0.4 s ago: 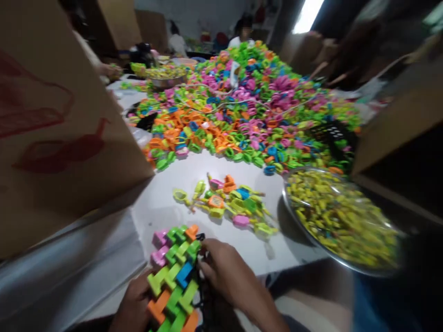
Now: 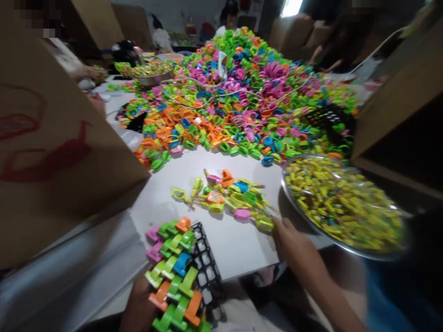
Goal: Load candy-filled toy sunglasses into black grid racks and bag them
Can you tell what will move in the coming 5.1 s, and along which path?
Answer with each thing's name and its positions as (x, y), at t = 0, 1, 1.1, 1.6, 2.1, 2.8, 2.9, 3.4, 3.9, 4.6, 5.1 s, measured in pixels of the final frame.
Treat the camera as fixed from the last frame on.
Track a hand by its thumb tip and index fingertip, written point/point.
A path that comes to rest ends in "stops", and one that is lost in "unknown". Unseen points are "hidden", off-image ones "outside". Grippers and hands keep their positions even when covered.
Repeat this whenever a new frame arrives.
black grid rack with colorful toys: (181, 277) (184, 289) (184, 289) (181, 288) (181, 284) (184, 287) (184, 288) (185, 289) (182, 260) (187, 254) (191, 257)
green candy toy: hidden outside outside outside outside outside outside outside (200, 299) (210, 289) (219, 291)
yellow-green candy toy: (264, 223) (201, 257) (199, 261) (193, 255) (191, 255) (194, 255) (195, 255) (196, 256) (189, 235) (195, 227) (196, 232)
pink candy toy: (242, 214) (242, 214) (242, 214) (242, 214) (242, 216) (211, 269) (208, 271) (202, 278) (196, 251) (203, 242) (209, 246)
green candy toy: (249, 199) (249, 199) (249, 199) (249, 199) (249, 199) (249, 199) (249, 199) (249, 199) (248, 200) (229, 246) (221, 257)
left hand: (175, 278)/(178, 277) (177, 279)/(175, 284) (177, 278)/(176, 283) (174, 278)/(170, 289) (172, 280)/(162, 294) (173, 284)/(168, 294) (172, 284)/(167, 293) (174, 282)/(174, 286) (176, 265)/(169, 265) (177, 297)/(181, 279) (188, 282)/(185, 303)
right hand: (286, 235)/(274, 227) (204, 263)/(199, 269) (207, 267)/(194, 270) (203, 261)/(199, 275) (260, 222)/(254, 221) (212, 274)/(211, 280) (214, 275)/(210, 279) (213, 285)/(200, 288) (257, 211)/(258, 207) (208, 258)/(215, 256) (214, 263)/(215, 269)

